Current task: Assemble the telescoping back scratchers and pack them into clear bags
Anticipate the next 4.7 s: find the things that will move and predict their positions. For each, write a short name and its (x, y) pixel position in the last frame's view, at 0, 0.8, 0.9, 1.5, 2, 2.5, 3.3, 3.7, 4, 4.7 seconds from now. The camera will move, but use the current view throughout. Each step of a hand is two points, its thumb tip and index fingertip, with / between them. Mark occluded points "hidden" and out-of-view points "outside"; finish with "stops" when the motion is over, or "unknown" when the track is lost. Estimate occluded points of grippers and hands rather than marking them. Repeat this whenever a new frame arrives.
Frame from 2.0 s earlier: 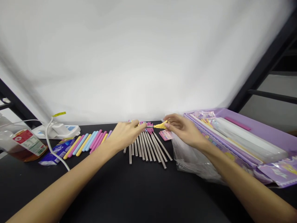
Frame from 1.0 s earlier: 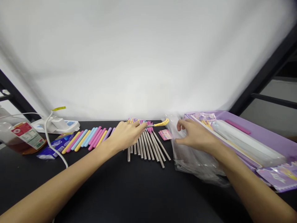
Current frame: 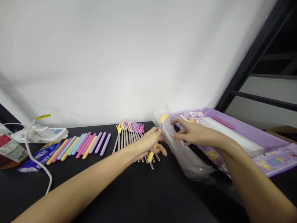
yellow back scratcher: (157, 139) (155, 136) (155, 136) (154, 136) (150, 132) (158, 135) (132, 118) (125, 121) (126, 126) (123, 120)
clear plastic bag: hidden hidden hidden hidden hidden (185, 115) (152, 109) (142, 125) (144, 128) (132, 118)
left hand: (163, 130)/(163, 134) (161, 127)/(161, 132) (160, 127)/(161, 132) (159, 127)/(160, 132) (154, 125)/(156, 130) (162, 126)/(163, 130) (138, 110)/(137, 122) (131, 121)/(136, 130) (133, 126)/(139, 134) (126, 111)/(133, 108)
right hand: (172, 134)/(171, 126) (192, 129)/(189, 124) (192, 131)/(190, 126) (170, 131)/(176, 129) (171, 136)/(172, 127) (188, 117)/(182, 114) (154, 108)/(157, 108) (139, 111)/(143, 111) (146, 110)/(146, 110) (131, 119)/(146, 127)

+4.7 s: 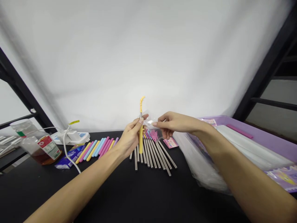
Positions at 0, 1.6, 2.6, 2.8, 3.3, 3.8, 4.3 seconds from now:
yellow back scratcher: (141, 126) (174, 125) (152, 131) (145, 127) (134, 118) (136, 120) (138, 121)
clear plastic bag: (150, 124) (138, 124) (137, 123) (125, 117) (133, 117) (135, 120) (137, 121)
left hand: (145, 118)/(149, 116) (146, 124)/(138, 116) (148, 122)/(149, 120) (145, 121)/(144, 119) (151, 125)/(151, 123) (150, 127)/(145, 126) (153, 129)/(147, 130)
right hand: (150, 125)/(162, 133) (182, 125)/(184, 127) (153, 132)/(158, 130) (162, 143)/(161, 131) (154, 132)/(164, 125) (157, 136)/(156, 133) (153, 131)/(156, 131)

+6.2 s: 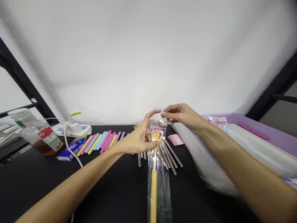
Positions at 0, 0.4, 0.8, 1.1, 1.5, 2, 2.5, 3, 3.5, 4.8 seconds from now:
yellow back scratcher: (155, 173) (155, 172) (155, 173) (155, 173) (155, 173) (156, 175) (156, 176) (155, 176) hidden (160, 168)
clear plastic bag: (158, 170) (159, 172) (159, 172) (159, 173) (159, 173) (159, 174) (160, 175) (159, 175) (156, 175) (164, 168)
pink label card: (176, 139) (176, 139) (176, 139) (175, 138) (165, 121) (167, 112) (161, 117) (158, 122) (159, 126) (151, 120)
left hand: (162, 145)/(162, 111) (159, 144)/(159, 114) (158, 144)/(157, 115) (159, 144)/(158, 115) (159, 145)/(158, 115) (160, 147)/(160, 115) (162, 149)/(154, 110) (165, 149)/(152, 109) unknown
right hand: (160, 115)/(162, 118) (168, 118)/(166, 119) (181, 150)/(171, 136) (180, 143)/(170, 134) (169, 121)/(166, 118) (168, 107)/(168, 107) (164, 116)/(157, 111) (161, 120)/(155, 108) (159, 122)/(157, 120) (163, 113)/(160, 115)

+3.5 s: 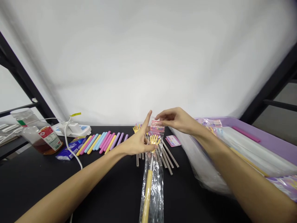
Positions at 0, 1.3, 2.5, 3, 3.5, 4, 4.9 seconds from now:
yellow back scratcher: hidden (157, 167) (237, 147) (231, 149) stops
clear plastic bag: (154, 174) (161, 167) (238, 147) (232, 148) stops
pink label card: (157, 127) (150, 121) (210, 119) (202, 122) stops
right hand: (157, 123)/(155, 121) (161, 115)/(159, 117) (226, 145)/(222, 136) (224, 146)/(222, 141) (194, 116)/(193, 117) (155, 126)/(153, 125) (162, 137)/(158, 134)

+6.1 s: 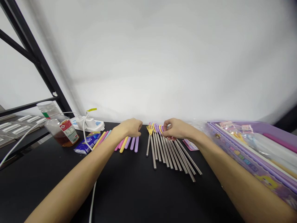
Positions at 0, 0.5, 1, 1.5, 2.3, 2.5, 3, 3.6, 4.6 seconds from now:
yellow handle grip: (124, 144) (125, 144) (137, 140) (145, 143) (154, 147) (156, 147) (147, 151) (149, 143) (143, 123)
metal rod with yellow claw: (153, 146) (152, 147) (150, 147) (166, 130) (179, 113) (179, 108) (162, 121) (186, 112) (175, 125)
left hand: (136, 135)/(138, 132) (125, 141)/(132, 136) (138, 134)/(139, 127) (149, 140)/(153, 133) (164, 145)/(154, 144) (164, 146)/(156, 142) (157, 152)/(156, 148) (162, 140)/(158, 141) (156, 129)/(147, 132)
right hand: (165, 136)/(164, 133) (153, 142)/(152, 138) (151, 143)/(149, 139) (165, 125)/(162, 117) (175, 101)/(178, 111) (173, 95)/(175, 103) (155, 110)/(159, 123) (185, 104)/(181, 111) (180, 101)/(174, 120)

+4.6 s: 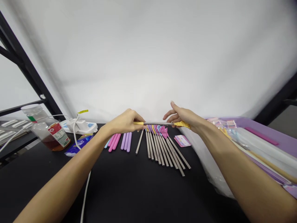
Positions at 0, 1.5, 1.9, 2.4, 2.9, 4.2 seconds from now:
yellow handle grip: (134, 123) (142, 121) (139, 123) (142, 123) (146, 124) (146, 120)
metal rod with yellow claw: (165, 124) (172, 118) (168, 122) (172, 122) (176, 120) (173, 118)
left hand: (147, 128)/(138, 131) (148, 124)/(140, 129) (143, 125)/(140, 129) (143, 126)/(143, 129) (147, 126)/(148, 128) (154, 118)/(146, 129)
right hand: (169, 100)/(165, 119) (165, 111)/(169, 119) (162, 116)/(165, 123) (166, 116)/(169, 122) (170, 114)/(174, 119) (169, 109)/(179, 123)

